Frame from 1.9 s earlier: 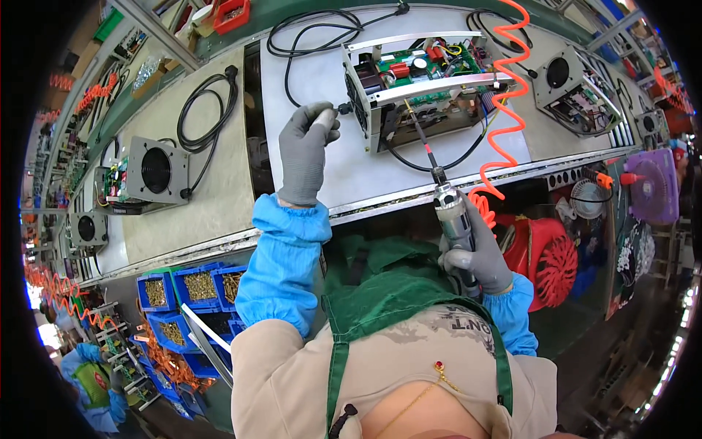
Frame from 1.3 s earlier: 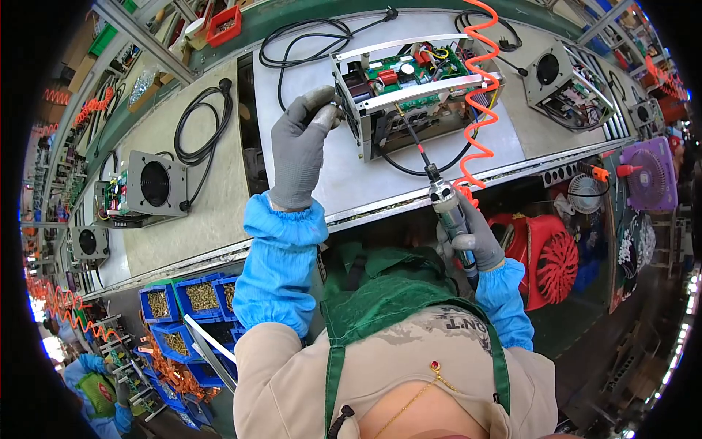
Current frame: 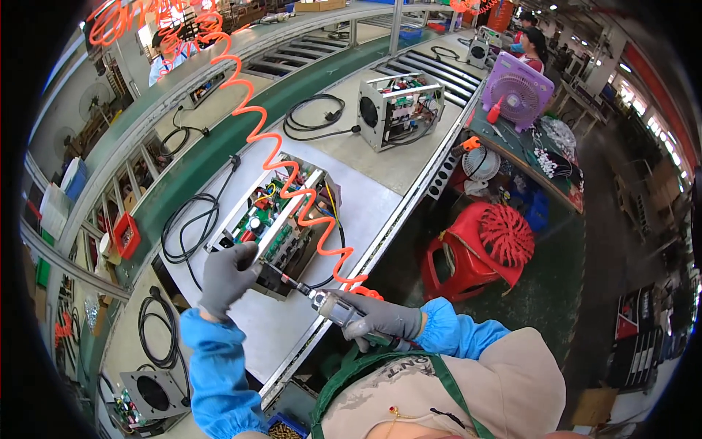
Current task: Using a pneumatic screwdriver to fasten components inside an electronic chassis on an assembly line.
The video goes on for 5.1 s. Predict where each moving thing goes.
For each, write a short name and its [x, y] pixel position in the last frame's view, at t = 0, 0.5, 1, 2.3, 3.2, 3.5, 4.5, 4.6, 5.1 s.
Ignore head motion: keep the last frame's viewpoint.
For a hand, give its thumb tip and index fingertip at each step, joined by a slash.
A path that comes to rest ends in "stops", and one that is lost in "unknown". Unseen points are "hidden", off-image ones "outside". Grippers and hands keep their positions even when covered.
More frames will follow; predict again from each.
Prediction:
silver pneumatic screwdriver: [340, 312] [336, 314] [336, 314] [300, 273] [274, 250] [299, 191] [356, 86] [356, 85] [323, 103]
orange coiled air hose: [287, 181] [275, 173] [276, 172] [287, 214] [262, 177] [314, 130] [338, 64] [340, 62] [299, 80]
left hand: [252, 267]/[252, 248] [256, 263]/[257, 249] [257, 271]/[250, 229] [329, 315]/[287, 296] outside outside [281, 406]/[274, 409] [269, 339]/[263, 336] [277, 226]/[291, 217]
right hand: [348, 337]/[324, 297] [347, 337]/[325, 290] [344, 338]/[324, 290] [300, 302]/[285, 285] [265, 262]/[239, 238] [296, 179]/[269, 157] [376, 72]/[357, 48] [377, 69]/[353, 46] [341, 81]/[310, 67]

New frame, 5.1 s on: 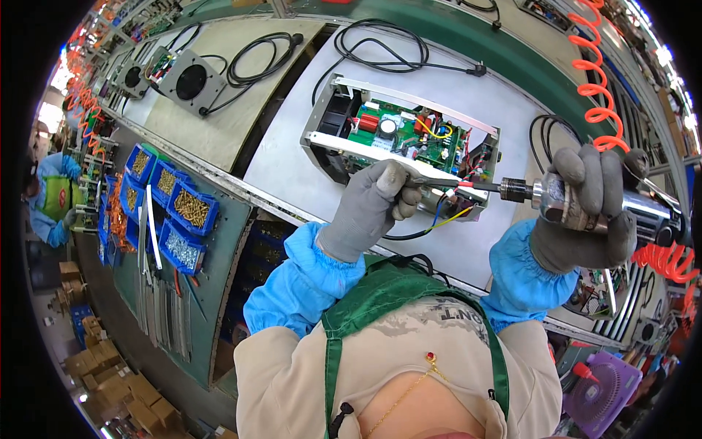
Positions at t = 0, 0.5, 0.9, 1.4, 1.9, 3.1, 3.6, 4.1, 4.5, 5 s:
silver pneumatic screwdriver: [587, 204] [597, 200] [595, 195] [591, 186] [617, 206] [601, 141] [602, 107] [593, 89] [589, 88] [587, 91]
orange coiled air hose: [614, 148] [619, 147] [615, 146] [608, 138] [632, 160] [647, 181] [655, 141] [654, 125] stops
left hand: [390, 167]/[416, 178] [437, 164]/[442, 180] [457, 172]/[447, 175] [404, 146]/[400, 124] [443, 147]/[453, 141] [472, 135]/[481, 129] [491, 183]/[471, 141] [457, 209]/[500, 144] [457, 206]/[496, 162] [480, 184]/[490, 142]
right hand: [623, 234]/[639, 166] [625, 226]/[639, 169] [629, 209]/[639, 151] [620, 196]/[626, 149] [644, 225]/[653, 189] [612, 138]/[620, 93] [588, 132]/[584, 77] [574, 75]/[567, 70] [561, 72]/[555, 44] [557, 74]/[554, 44]

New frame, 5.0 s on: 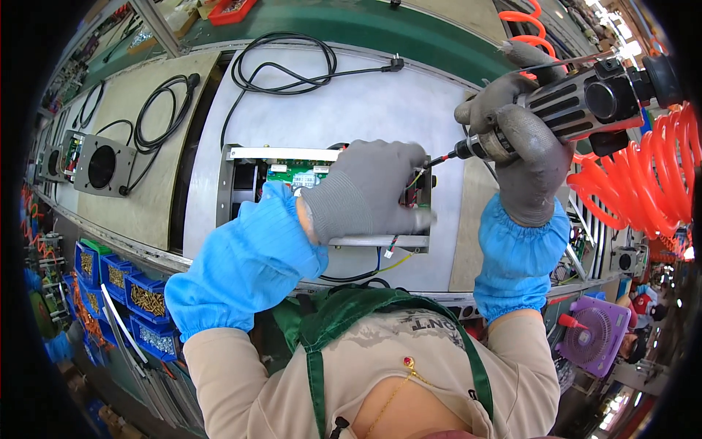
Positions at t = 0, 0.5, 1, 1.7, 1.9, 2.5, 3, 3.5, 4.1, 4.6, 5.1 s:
silver pneumatic screwdriver: [545, 119] [536, 96] [536, 111] [589, 201] [574, 243] [577, 270] [570, 269] [574, 287] [581, 305] [506, 221] [466, 219]
orange coiled air hose: [638, 176] [631, 147] [605, 137] [649, 281] [582, 131] [608, 199] [605, 201] [607, 216] [618, 229] [552, 144] [482, 134]
left hand: [415, 221]/[418, 167] [408, 162]/[396, 157] [345, 272]/[348, 259] [177, 291]/[172, 286] [243, 263]/[222, 241] [403, 264]/[405, 230] [409, 259]/[413, 226] [408, 264]/[422, 233] [386, 264]/[382, 249] [402, 242]/[401, 246] [393, 254]/[385, 245]
right hand: [505, 107]/[494, 48] [500, 103]/[490, 59] [535, 99]/[515, 90] [639, 209]/[644, 155] [648, 278]/[667, 208] [625, 285]/[640, 234] [616, 284]/[639, 232] [618, 305]/[641, 249] [597, 327]/[637, 281] [479, 257]/[464, 208] [448, 263]/[426, 218]

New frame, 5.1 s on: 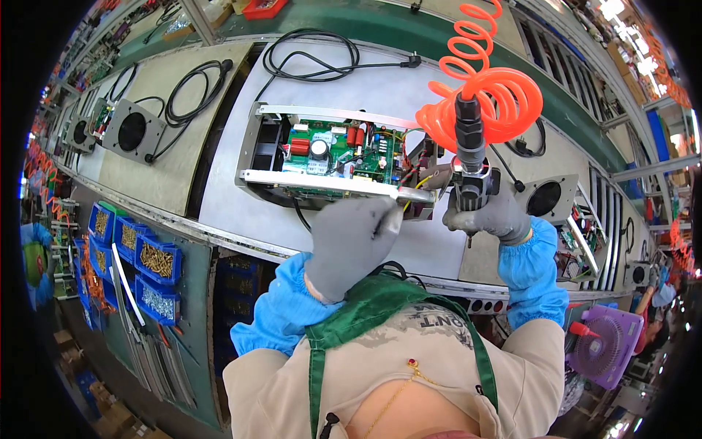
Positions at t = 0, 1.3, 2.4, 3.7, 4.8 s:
silver pneumatic screwdriver: [472, 181] [565, 213] [548, 179] [561, 197] [545, 179]
orange coiled air hose: [483, 101] [584, 135] [559, 101] [570, 110] [571, 104]
left hand: [401, 215]/[394, 205] [415, 188]/[433, 186] [436, 190]/[437, 163] [440, 193]/[441, 161] [433, 192]/[442, 165]
right hand: [454, 223]/[434, 181] [554, 223]/[589, 147] [543, 229]/[552, 149] [553, 187]/[579, 115] [534, 190]/[553, 116]

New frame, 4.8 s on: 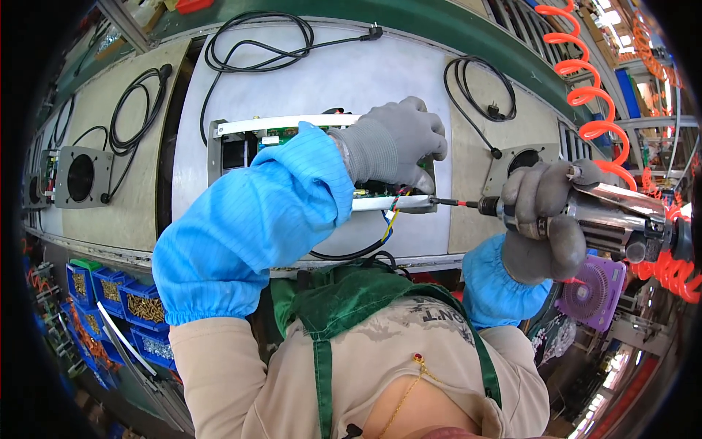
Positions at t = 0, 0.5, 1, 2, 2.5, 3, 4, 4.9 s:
silver pneumatic screwdriver: [570, 215] [569, 219] [552, 196] [584, 169] [588, 158] [486, 212] [495, 219] [466, 223]
orange coiled air hose: [603, 143] [606, 153] [574, 90] [562, 57] [557, 45] [467, 76] [519, 106] [426, 6]
left hand: [426, 188]/[431, 156] [425, 190]/[434, 158] [418, 177]/[429, 152] [172, 304]/[164, 305] [187, 295]/[179, 300] [192, 287]/[180, 285] [191, 290]/[178, 281] [197, 242]/[184, 229]
right hand: [561, 230]/[579, 144] [527, 226]/[550, 157] [549, 225]/[559, 145] [626, 191]/[634, 158] [619, 186]/[620, 165] [520, 260]/[530, 182] [525, 280]/[549, 175] [525, 354]/[633, 152]

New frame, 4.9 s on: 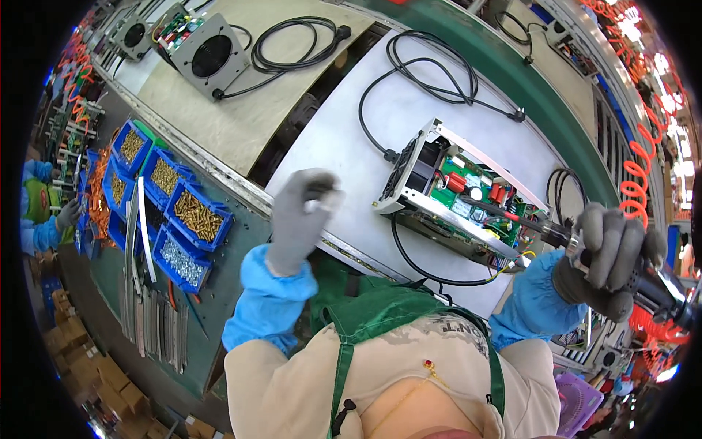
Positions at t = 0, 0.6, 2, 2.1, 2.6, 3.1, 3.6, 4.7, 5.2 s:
silver pneumatic screwdriver: [614, 263] [592, 231] [627, 274] [634, 279] [644, 227] [529, 56] [492, 44] [444, 15] [572, 75]
open metal chassis with green circuit board: [463, 200] [463, 200] [472, 199] [470, 197] [436, 191] [437, 190] [436, 189] [430, 190] [430, 190]
orange coiled air hose: [636, 192] [620, 155] [641, 211] [645, 217] [648, 163] [623, 65] [604, 68] [550, 5] [669, 124]
left hand: [330, 197]/[324, 178] [422, 222]/[410, 163] [432, 211]/[398, 153] [430, 209]/[395, 147] [402, 158]/[385, 87] [410, 155]/[383, 108] [409, 154]/[386, 108] [364, 193]/[352, 158] [252, 229]/[247, 224]
right hand: [618, 324]/[661, 252] [614, 263]/[635, 178] [645, 302]/[663, 260] [648, 307]/[667, 268] [658, 248]/[675, 197] [550, 58]/outside [487, 73]/outside [428, 0]/outside [611, 74]/[573, 8]

